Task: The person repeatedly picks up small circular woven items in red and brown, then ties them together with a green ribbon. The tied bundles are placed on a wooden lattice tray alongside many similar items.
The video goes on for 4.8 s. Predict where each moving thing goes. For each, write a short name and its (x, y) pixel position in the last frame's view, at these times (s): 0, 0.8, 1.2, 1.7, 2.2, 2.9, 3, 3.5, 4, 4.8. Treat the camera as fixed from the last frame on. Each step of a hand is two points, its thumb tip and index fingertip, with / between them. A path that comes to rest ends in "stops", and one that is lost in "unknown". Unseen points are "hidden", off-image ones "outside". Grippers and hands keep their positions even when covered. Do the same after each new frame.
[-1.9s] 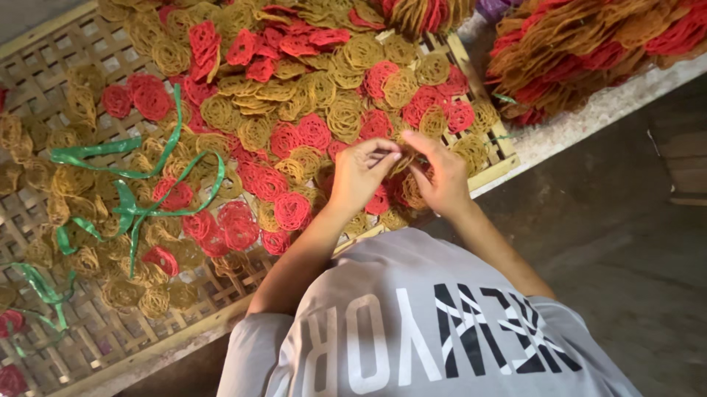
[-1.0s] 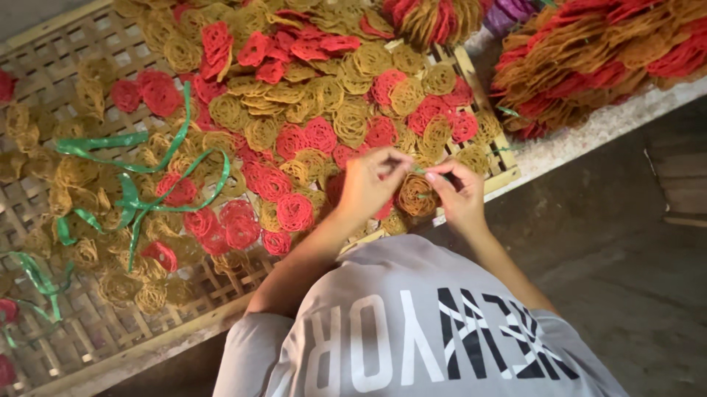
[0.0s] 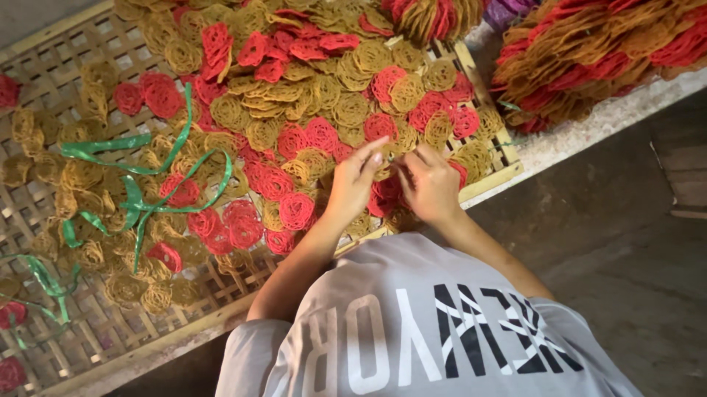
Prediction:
brown woven disc: (386, 162) (412, 179) hidden hidden hidden hidden hidden hidden hidden hidden
brown woven disc: (312, 164) (312, 164) (312, 164) (312, 164) (369, 162) (384, 166) (386, 166) (386, 165) (390, 169) (409, 196)
left hand: (379, 156)/(386, 138) (391, 169)/(396, 158) (403, 176)/(400, 164) (322, 166)/(307, 147) (353, 159)/(352, 158) (376, 168)/(371, 168) (378, 169)/(372, 168) (377, 167)/(371, 166) (383, 172)/(383, 170) (410, 189)/(403, 185)
right hand: (398, 168)/(401, 164) (427, 185)/(430, 182) (413, 182)/(414, 168) (404, 176)/(405, 176) (393, 175)/(396, 172) (395, 175)/(399, 172) (398, 171)/(401, 169) (398, 174)/(402, 174) (397, 171)/(403, 172) (422, 201)/(428, 171)

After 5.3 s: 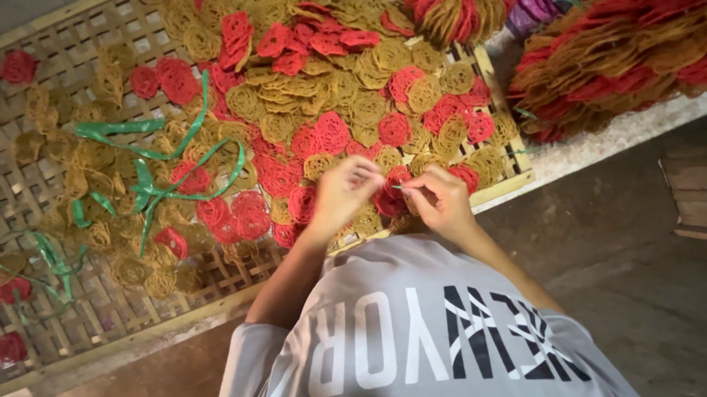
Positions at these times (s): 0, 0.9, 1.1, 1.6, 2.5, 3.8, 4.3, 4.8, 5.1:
brown woven disc: (319, 168) (391, 175) (395, 174) (402, 178) hidden hidden hidden hidden hidden
red woven disc: (393, 129) (393, 129) (393, 129) (393, 129) (393, 129) (400, 161) stops
left hand: (382, 179)/(377, 172) (387, 173)/(379, 166) (393, 175)/(387, 165) (396, 174)/(400, 168) (408, 187)/(397, 177) (389, 155)/(385, 152) (391, 158)/(387, 153) (394, 159)/(390, 156) (393, 161)/(390, 158)
right hand: (408, 190)/(407, 187) (405, 180)/(409, 175) (402, 182)/(407, 175) (410, 179)/(414, 174) (420, 189)/(420, 185) (416, 169)/(419, 163) (410, 175)/(412, 169) stops

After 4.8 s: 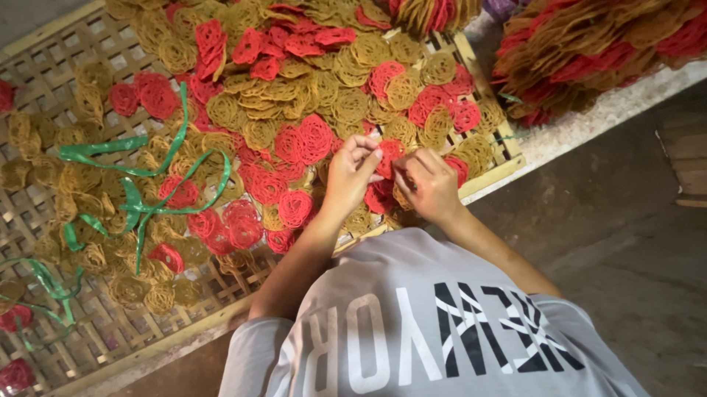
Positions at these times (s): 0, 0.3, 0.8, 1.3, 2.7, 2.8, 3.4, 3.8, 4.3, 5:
red woven disc: (388, 158) (388, 157) (387, 178) (412, 192) hidden hidden hidden hidden hidden hidden
red woven disc: hidden hidden hidden hidden (380, 177) (383, 176) (395, 182) (393, 184) (393, 195) hidden
red woven disc: (289, 143) (289, 143) (289, 143) (289, 143) (289, 143) (289, 143) (289, 143) (289, 143) (289, 143) (350, 155)
left hand: (380, 152)/(375, 149) (379, 154)/(376, 151) (379, 183)/(382, 175) (370, 185)/(363, 183) (367, 176)/(376, 165) (374, 179)/(381, 165) (384, 185)/(387, 162) (386, 177)/(387, 170) (396, 176)/(394, 170) (332, 160)/(335, 143)
right hand: (396, 170)/(400, 165) (399, 168)/(398, 163) (390, 186)/(385, 175) (432, 197)/(421, 186) (386, 175)/(388, 168) (386, 172)/(389, 154) (411, 179)/(408, 170) (410, 183)/(407, 172) (407, 177)/(406, 170) (384, 172)/(385, 166)

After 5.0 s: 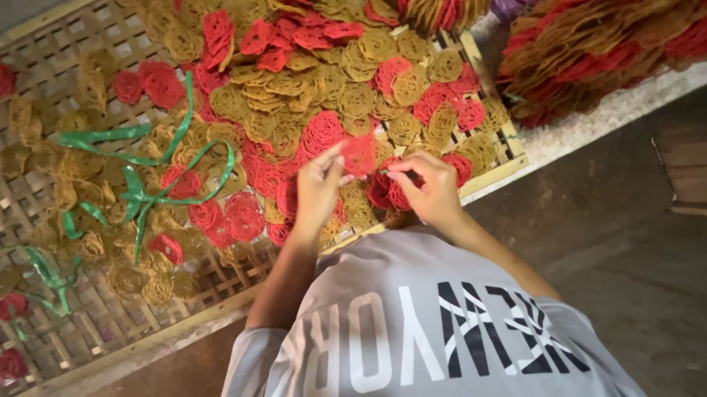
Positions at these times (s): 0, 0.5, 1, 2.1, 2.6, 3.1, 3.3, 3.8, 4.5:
red woven disc: (359, 156) (380, 168) (385, 170) hidden hidden hidden hidden hidden hidden
brown woven disc: hidden hidden hidden hidden hidden hidden (373, 95) (380, 153) (390, 161)
left hand: (341, 160)/(344, 143) (367, 169)/(373, 153) (366, 175)/(382, 161) (407, 198)/(408, 171) (362, 124)/(372, 98) (379, 111)/(376, 87) (382, 97)/(378, 86) (368, 158)/(373, 152) (374, 171)/(385, 155)
right hand: (393, 174)/(395, 169) (392, 171)/(392, 164) (393, 173)/(393, 165) (411, 183)/(408, 181) (409, 179)/(403, 176) (405, 174)/(400, 172) (408, 173)/(404, 171) (402, 163)/(403, 160) (401, 163)/(406, 162)

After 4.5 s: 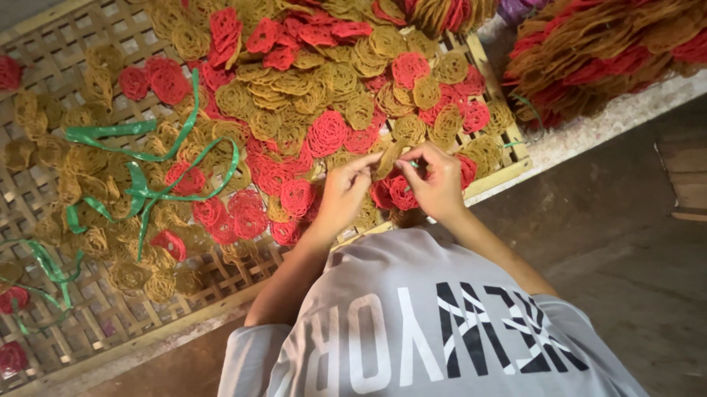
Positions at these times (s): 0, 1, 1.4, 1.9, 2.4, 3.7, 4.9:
brown woven disc: (389, 160) (399, 192) (397, 194) (394, 195) hidden hidden hidden
brown woven disc: (360, 111) (360, 111) (371, 121) (386, 161) (395, 183) hidden hidden
left hand: (373, 171)/(383, 154) (365, 138)/(379, 115) (361, 124)/(366, 115) (372, 165)/(385, 147) (375, 174)/(379, 167) (342, 90)/(345, 80) (374, 167)/(386, 159)
right hand: (400, 162)/(405, 161) (420, 164)/(419, 161) (410, 164)/(408, 159) (392, 162)/(396, 158) (409, 187)/(403, 182) (414, 168)/(414, 168) (396, 165)/(404, 158)

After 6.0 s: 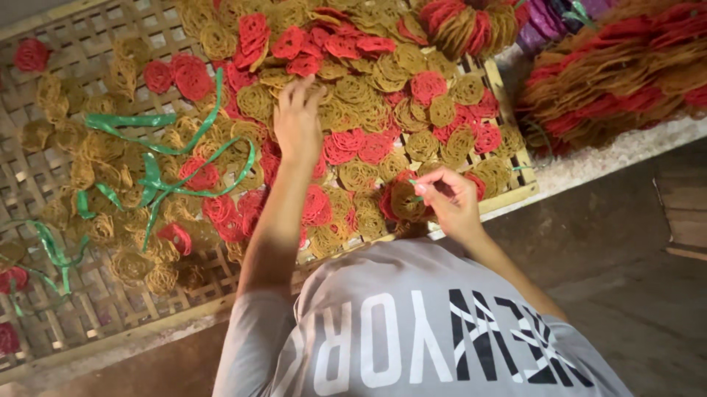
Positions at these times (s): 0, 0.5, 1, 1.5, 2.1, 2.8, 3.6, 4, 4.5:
brown woven disc: hidden (376, 157) (391, 162) (391, 163) (399, 162) (401, 162) (404, 198) stops
left hand: (312, 106)/(322, 87) (359, 145)/(363, 136) (378, 158)/(382, 143) (379, 161)/(381, 149) (388, 169)/(390, 153) (389, 171)/(389, 156) (394, 179)/(397, 173) (391, 174)/(383, 169) (320, 136)/(320, 119)
right hand: (421, 188)/(419, 186) (402, 171)/(404, 167) (399, 169)/(405, 167) (400, 176)/(409, 175) (401, 172)/(410, 174) (401, 172)/(409, 175) (428, 184)/(423, 170) (404, 181)/(404, 180) (407, 180)/(405, 180)

